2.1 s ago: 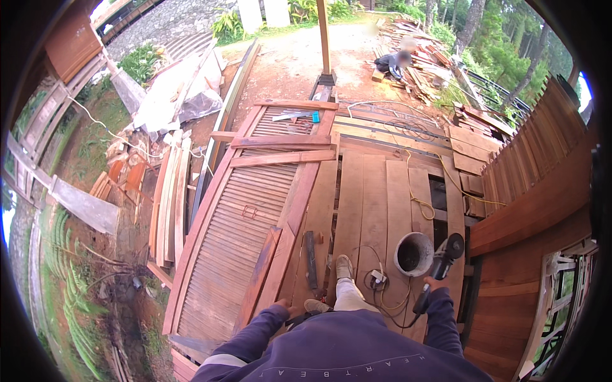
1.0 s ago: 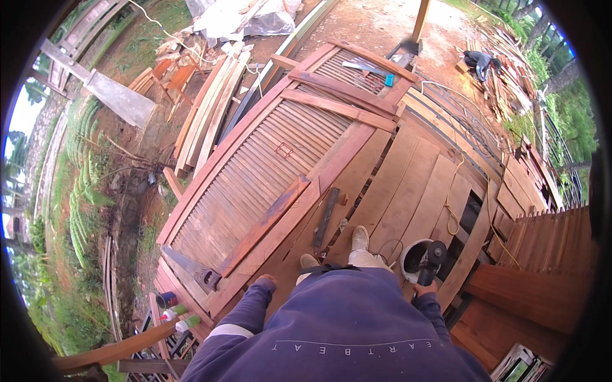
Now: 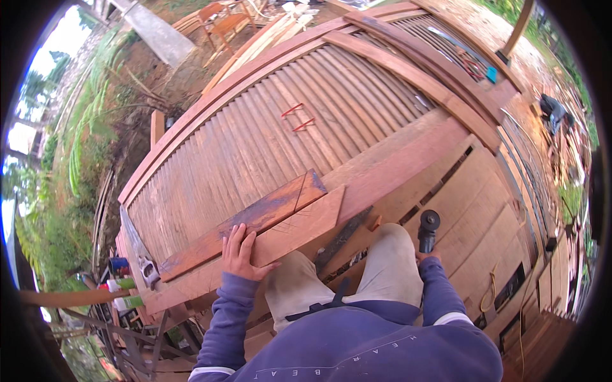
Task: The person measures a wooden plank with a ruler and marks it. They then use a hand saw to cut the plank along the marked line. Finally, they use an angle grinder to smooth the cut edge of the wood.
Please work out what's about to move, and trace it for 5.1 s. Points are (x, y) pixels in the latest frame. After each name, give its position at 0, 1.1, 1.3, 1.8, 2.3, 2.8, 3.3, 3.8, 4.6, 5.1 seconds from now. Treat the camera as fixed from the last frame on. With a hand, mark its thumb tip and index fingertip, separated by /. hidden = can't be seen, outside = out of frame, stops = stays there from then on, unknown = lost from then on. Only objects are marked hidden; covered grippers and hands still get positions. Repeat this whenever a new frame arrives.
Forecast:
hand saw with red-brown handle: (139, 250) (139, 250) (139, 250) (139, 250) (140, 242) (166, 184) (384, 65) (380, 67) (388, 90) (393, 84)
dark-stained marked wooden plank: (244, 223) (244, 223) (244, 223) (244, 223) (244, 223) (244, 223) (217, 221) (225, 211) (230, 217) (247, 257)
left hand: (277, 265)/(251, 233) (282, 254)/(257, 223) (278, 251)/(255, 222) (154, 260)/(150, 256) (144, 262)/(146, 265) (218, 269)/(215, 257) (258, 216)/(243, 200) (257, 210)/(242, 201) (229, 235)/(212, 232) (256, 268)/(253, 264)
right hand: (416, 252)/(429, 248) (416, 241)/(428, 238) (421, 242)/(432, 239) (432, 196)/(438, 183) (401, 206)/(402, 190) (262, 282)/(252, 272) (388, 135)/(393, 120) (382, 134)/(385, 125) (374, 151)/(376, 156) (381, 143)/(382, 144)

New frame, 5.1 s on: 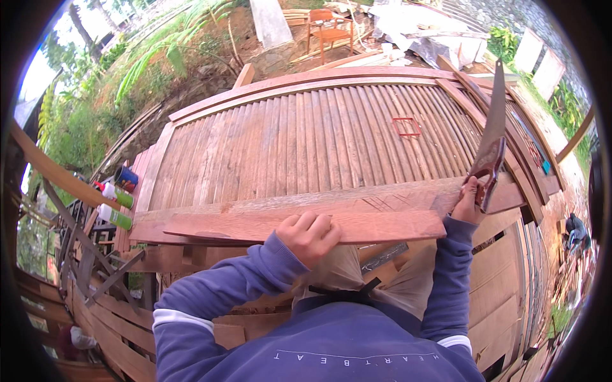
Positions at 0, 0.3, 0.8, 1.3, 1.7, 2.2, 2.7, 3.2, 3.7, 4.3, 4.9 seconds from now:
hand saw with red-brown handle: (492, 138) (495, 144) (496, 142) (499, 148) (509, 157) (497, 156) (484, 214) (461, 236) (429, 239) (402, 276) (427, 238)
dark-stained marked wooden plank: (306, 227) (300, 228) (317, 195) (328, 212) (336, 210) (321, 235) (337, 234) (341, 227) (351, 219) (357, 215) (357, 216)
left hand: (326, 237)/(329, 229) (329, 250)/(326, 227) (324, 194)/(313, 185) (342, 201)/(333, 196) (381, 225)/(371, 186) (376, 241)/(369, 202) (378, 242)/(371, 203) (380, 237)/(374, 200) (388, 230)/(377, 198) (390, 230)/(382, 193) (389, 229)/(383, 194)
right hand: (472, 179)/(469, 181) (483, 182)/(478, 188) (477, 181)/(471, 186) (479, 186)/(475, 189) (474, 194)/(471, 196) (468, 209)/(470, 213) (435, 313)/(445, 307) (399, 323)/(398, 329) (367, 312)/(363, 323) (333, 341)/(331, 348) (369, 303)/(364, 313)

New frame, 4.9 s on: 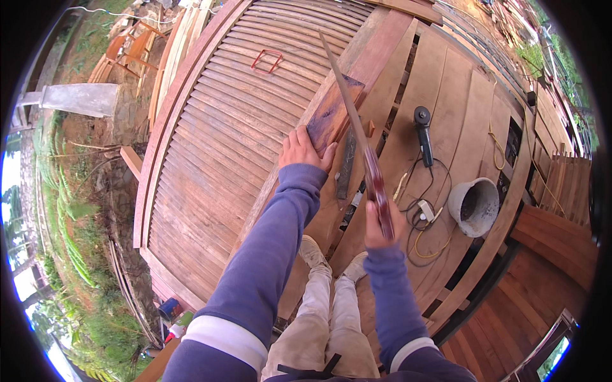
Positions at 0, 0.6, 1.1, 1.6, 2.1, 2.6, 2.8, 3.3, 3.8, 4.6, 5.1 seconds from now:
hand saw with red-brown handle: (361, 136) (355, 117) (356, 116) (355, 118) (354, 114) (356, 128) (365, 187) (362, 181) (361, 176) (356, 154) (359, 175)
right hand: (372, 207)/(376, 214) (369, 193)/(372, 199) (368, 186)/(369, 186) (369, 194)/(371, 196) (364, 191)/(367, 193) (365, 200)/(369, 204) (376, 260)/(378, 258) (373, 255)/(377, 252) (373, 246)/(376, 243) (367, 230)/(371, 227) (371, 257)/(375, 253)

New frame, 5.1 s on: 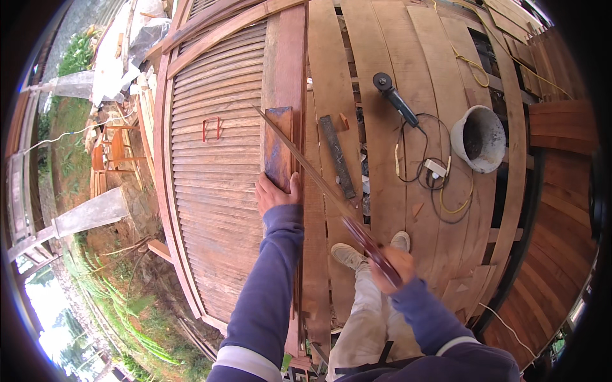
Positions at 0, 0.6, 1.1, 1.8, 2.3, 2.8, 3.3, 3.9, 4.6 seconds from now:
hand saw with red-brown handle: (330, 191) (315, 173) (325, 164) (292, 137) (290, 133) (286, 133) (289, 132) (330, 167) (312, 149)
left hand: (295, 177)/(262, 176) (293, 171)/(260, 172) (298, 166)/(266, 168) stops
right hand: (373, 259)/(374, 255) (360, 232)/(364, 227) (367, 223)/(372, 223) (341, 190)/(347, 191) (335, 186)/(341, 186) (333, 184)/(339, 184) (338, 190)/(343, 190) (371, 229)/(375, 225) (359, 208)/(363, 205)

